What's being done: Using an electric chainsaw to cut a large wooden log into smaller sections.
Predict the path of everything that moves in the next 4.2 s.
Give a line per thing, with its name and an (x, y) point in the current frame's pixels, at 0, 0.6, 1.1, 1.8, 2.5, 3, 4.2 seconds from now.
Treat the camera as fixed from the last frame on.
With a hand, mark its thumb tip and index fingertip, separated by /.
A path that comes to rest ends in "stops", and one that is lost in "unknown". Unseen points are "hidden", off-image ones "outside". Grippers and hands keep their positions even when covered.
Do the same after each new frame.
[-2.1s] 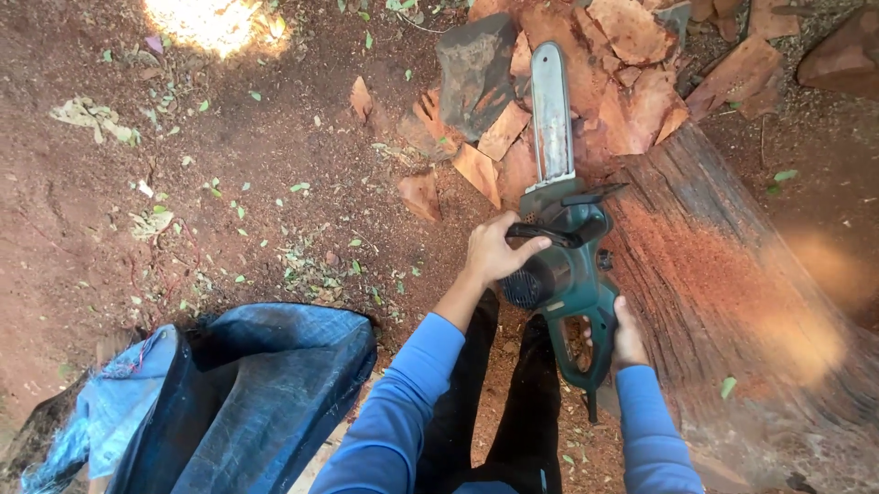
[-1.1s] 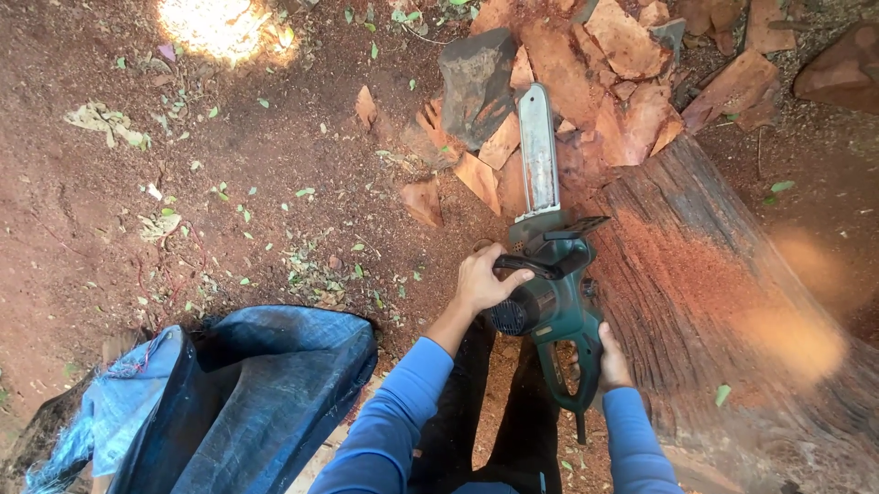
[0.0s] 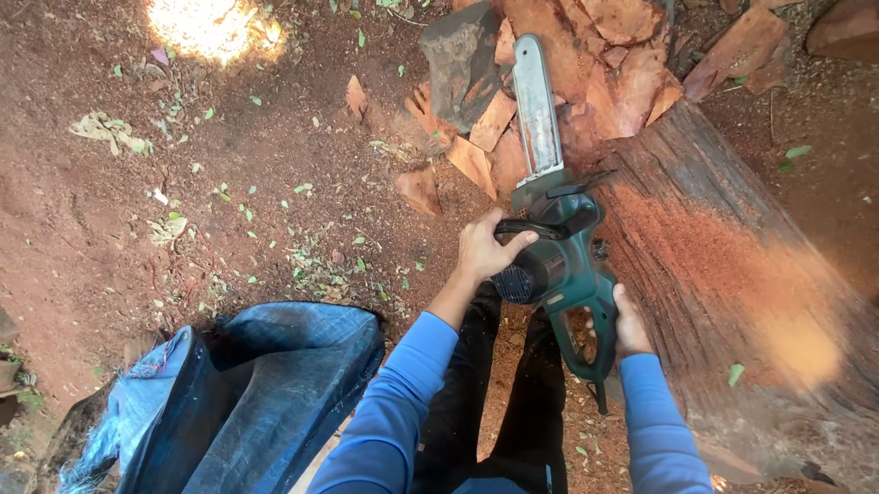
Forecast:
green electric chainsaw: (558, 236) (559, 220) (557, 229) (559, 259) (561, 245) (561, 223) (559, 220)
left hand: (532, 237)/(507, 231) (537, 215)/(508, 213) (535, 228)/(505, 226) (534, 263)/(507, 257) (547, 245)/(517, 240) (544, 223)/(515, 218) (539, 216)/(511, 213)
right hand: (601, 281)/(590, 286) (617, 267)/(593, 284) (617, 276)/(594, 293) (615, 314)/(599, 317) (608, 285)/(605, 292) (621, 269)/(601, 281) (620, 265)/(597, 282)

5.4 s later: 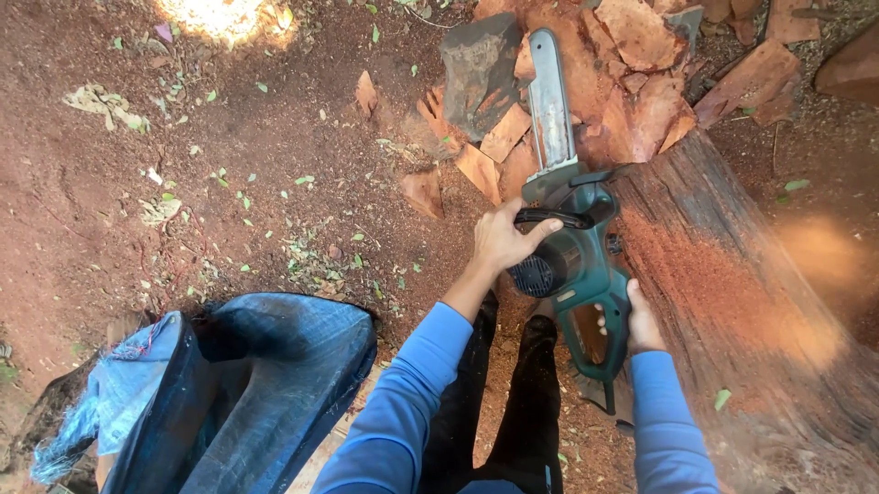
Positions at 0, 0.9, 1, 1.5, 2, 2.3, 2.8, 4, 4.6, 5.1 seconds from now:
green electric chainsaw: (571, 228) (559, 210) (558, 212) (558, 227) (556, 270) (562, 265) (561, 249) (553, 229) (553, 230) (554, 213)
left hand: (553, 227)/(524, 222) (544, 206)/(513, 203) (543, 210)/(510, 208) (540, 228)/(509, 225) (542, 277)/(513, 268) (559, 272)/(525, 260) (546, 252)/(515, 245) (534, 226)/(502, 225) (533, 231)/(500, 229) (533, 210)/(504, 208)
right hand: (628, 279)/(603, 295) (614, 262)/(591, 279) (614, 265)/(591, 281) (604, 278)/(590, 292) (601, 317)/(592, 321) (609, 316)/(590, 323) (608, 292)/(601, 298) (591, 275)/(581, 283) (599, 280)/(588, 290) (600, 264)/(586, 278)

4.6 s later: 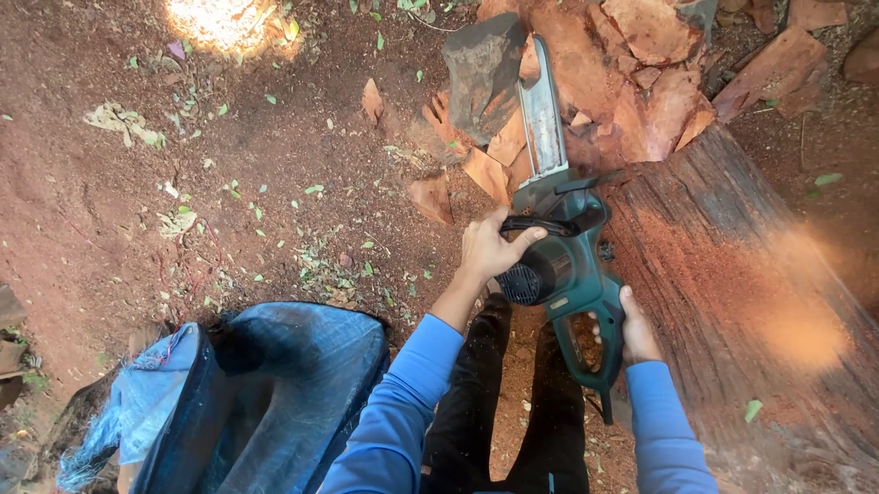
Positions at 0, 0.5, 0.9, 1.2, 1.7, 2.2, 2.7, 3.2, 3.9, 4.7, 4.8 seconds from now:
green electric chainsaw: (564, 235) (564, 217) (559, 200) (557, 212) (559, 236) (559, 249) (562, 230) (558, 219) (561, 254) (575, 283) (573, 278)
left hand: (542, 236)/(508, 235) (542, 214)/(511, 213) (538, 193)/(507, 194) (532, 209)/(501, 207) (533, 235)/(505, 232) (534, 249)/(505, 245) (536, 230)/(506, 230) (530, 205)/(504, 207) (534, 249)/(507, 249) (540, 291)/(510, 280) (527, 282)/(500, 271)
right hand: (614, 286)/(603, 296) (615, 270)/(601, 284) (612, 254)/(599, 266) (608, 265)/(598, 278) (608, 288)/(595, 298) (609, 297)/(597, 305) (613, 280)/(601, 289) (614, 262)/(594, 283) (613, 300)/(600, 310) (612, 360)/(601, 348) (606, 363)/(602, 342)

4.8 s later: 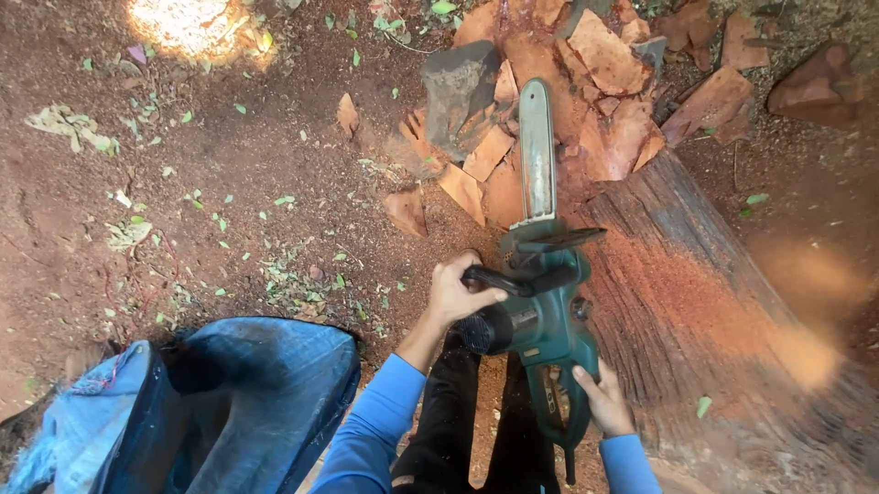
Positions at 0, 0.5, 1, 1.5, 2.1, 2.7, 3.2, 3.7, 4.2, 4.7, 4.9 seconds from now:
green electric chainsaw: (544, 287) (523, 250) (511, 235) (509, 241) (519, 249) (554, 288) (574, 301) (564, 275) (540, 258) (535, 235) (535, 227)
left hand: (503, 291)/(477, 281) (468, 237)/(449, 237) (454, 217)/(432, 224) (455, 224)/(428, 229) (466, 236)/(446, 235) (488, 316)/(469, 282) (502, 332)/(480, 297) (553, 280)/(515, 264) (529, 257)/(495, 252) (521, 235)/(489, 231) (518, 226)/(486, 225)
right hand: (576, 366)/(571, 347) (554, 336)/(550, 333) (538, 332)/(540, 325) (534, 339)/(534, 330) (549, 347)/(549, 334) (596, 387)/(602, 364) (631, 392)/(625, 366) (605, 333)/(585, 329) (592, 299)/(580, 307) (585, 282)/(573, 297) (593, 275)/(571, 295)

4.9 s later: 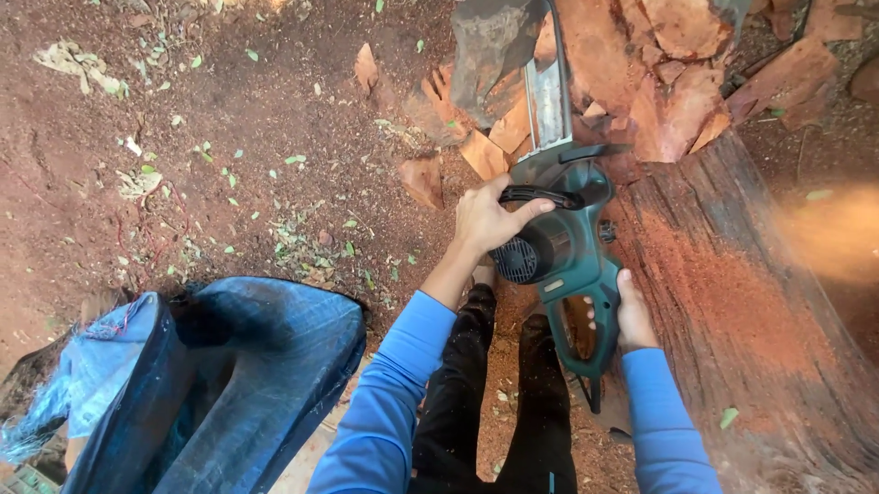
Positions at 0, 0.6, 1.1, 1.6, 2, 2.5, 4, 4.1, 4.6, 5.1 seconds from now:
green electric chainsaw: (566, 211) (563, 241) (565, 227) (569, 207) (562, 188) (564, 189) (530, 251) (530, 250) (534, 232) (528, 232)
left hand: (548, 210)/(511, 205) (545, 244)/(509, 236) (503, 215)/(516, 197) (515, 191)/(521, 177) (507, 166)/(512, 154) (508, 170)/(513, 158) (481, 232)/(487, 221) (479, 231)/(486, 218) (479, 211)/(486, 199) (483, 216)/(480, 201)
right hand: (624, 269)/(596, 288) (619, 295)/(596, 310) (624, 281)/(597, 298) (630, 266)/(605, 281) (611, 243)/(604, 254) (617, 244)/(604, 261) (568, 300)/(568, 308) (569, 303)/(566, 308) (579, 288)/(571, 297) (567, 291)/(554, 298)

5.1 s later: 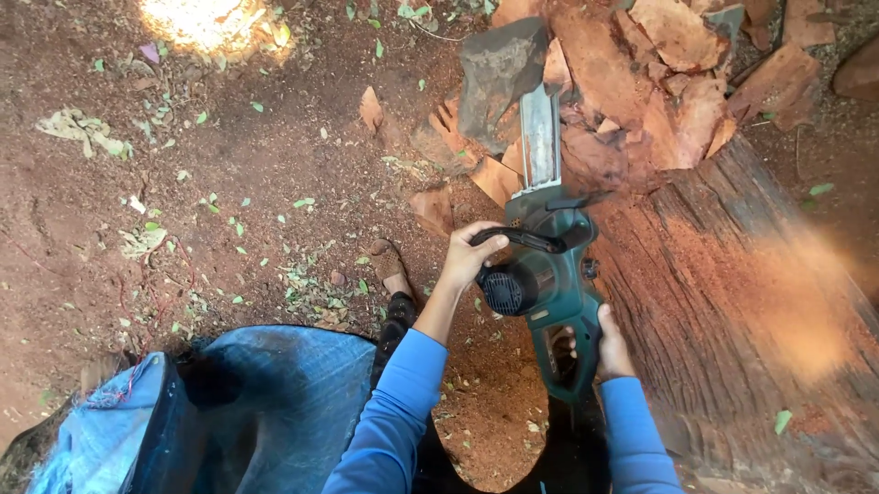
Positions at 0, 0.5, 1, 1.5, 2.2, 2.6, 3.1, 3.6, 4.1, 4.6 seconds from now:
green electric chainsaw: (552, 250) (538, 267) (532, 274) (525, 278) (513, 282) (509, 281) (514, 281) (517, 279) (527, 281) (574, 290)
left hand: (508, 238)/(504, 223) (499, 258)/(485, 251) (493, 269)/(481, 263) (487, 271)/(474, 269) (473, 272)/(461, 269) (468, 273)/(458, 267) (475, 275)/(463, 270) (479, 277)/(466, 273) (483, 279)/(475, 280) (525, 267)/(505, 275)
right hand: (597, 305)/(582, 314) (574, 312)/(572, 319) (576, 329)/(555, 327) (568, 331)/(542, 336) (550, 335)/(524, 341) (550, 338)/(537, 333) (557, 338)/(536, 336) (528, 352)/(529, 347) (538, 357)/(541, 343) (561, 374)/(570, 365)

